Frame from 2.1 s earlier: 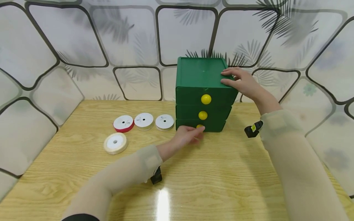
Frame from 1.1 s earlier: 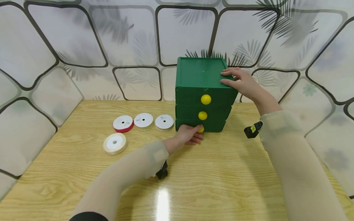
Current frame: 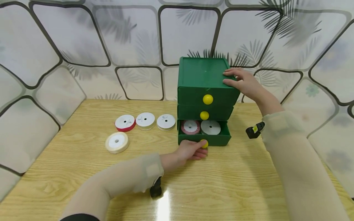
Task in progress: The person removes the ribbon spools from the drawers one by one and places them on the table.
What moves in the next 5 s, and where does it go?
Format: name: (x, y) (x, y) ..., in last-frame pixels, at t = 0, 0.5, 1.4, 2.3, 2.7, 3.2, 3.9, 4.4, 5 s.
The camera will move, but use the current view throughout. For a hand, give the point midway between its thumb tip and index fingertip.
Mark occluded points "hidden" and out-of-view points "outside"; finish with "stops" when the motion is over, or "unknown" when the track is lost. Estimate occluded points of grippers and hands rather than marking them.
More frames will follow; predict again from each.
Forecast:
green drawer with yellow knob: (204, 134) (205, 138) (206, 143) stops
pink ribbon spool: (190, 127) (190, 127) (190, 127) (190, 127) (190, 127) (190, 127) (190, 127) (191, 141) (193, 142)
left hand: (207, 145) (207, 152) (208, 162) (200, 152) (193, 130) (195, 130) (195, 139) (194, 140) (197, 141)

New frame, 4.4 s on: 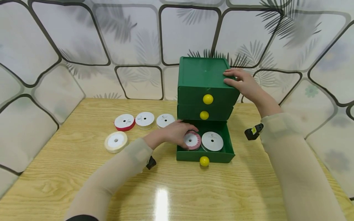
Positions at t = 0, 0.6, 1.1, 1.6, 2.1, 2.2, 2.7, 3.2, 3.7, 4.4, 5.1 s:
pink ribbon spool: (191, 141) (194, 142) (193, 141) (194, 140) (192, 135) (192, 134) (186, 132) (172, 134) (153, 135) (142, 138) (141, 140)
left hand: (194, 140) (197, 141) (196, 141) (195, 140) (195, 136) (195, 135) (189, 133) (175, 134) (157, 135) (145, 139) (144, 140)

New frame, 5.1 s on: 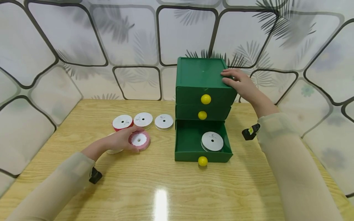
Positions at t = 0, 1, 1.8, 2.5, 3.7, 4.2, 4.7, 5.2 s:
left hand: (142, 141) (156, 130) (195, 128) (211, 135) (213, 141) (213, 140) (213, 139) (211, 136)

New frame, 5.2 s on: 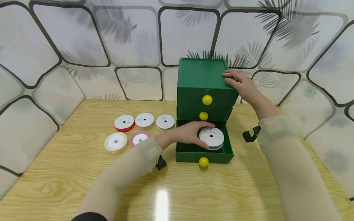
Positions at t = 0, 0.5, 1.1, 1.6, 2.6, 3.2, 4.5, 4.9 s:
white ribbon spool: (211, 138) (203, 134) (184, 131) (166, 130) (159, 136) (163, 139) stops
left hand: (212, 137) (203, 134) (184, 131) (167, 131) (161, 135) (165, 139) (165, 138) (175, 151)

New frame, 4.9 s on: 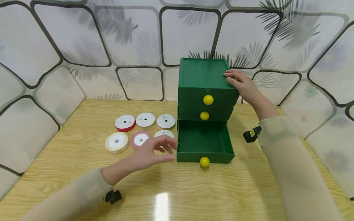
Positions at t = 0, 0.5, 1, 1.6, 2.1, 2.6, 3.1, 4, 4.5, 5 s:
green drawer with yellow knob: (205, 143) (205, 143) (205, 143) (205, 143) (206, 142) (206, 142) (206, 142) (203, 132) (202, 128) (202, 126)
left hand: (176, 150) (188, 169) (195, 169) (203, 167) (208, 166) (207, 164) (208, 162) (204, 140) (203, 132) (202, 130)

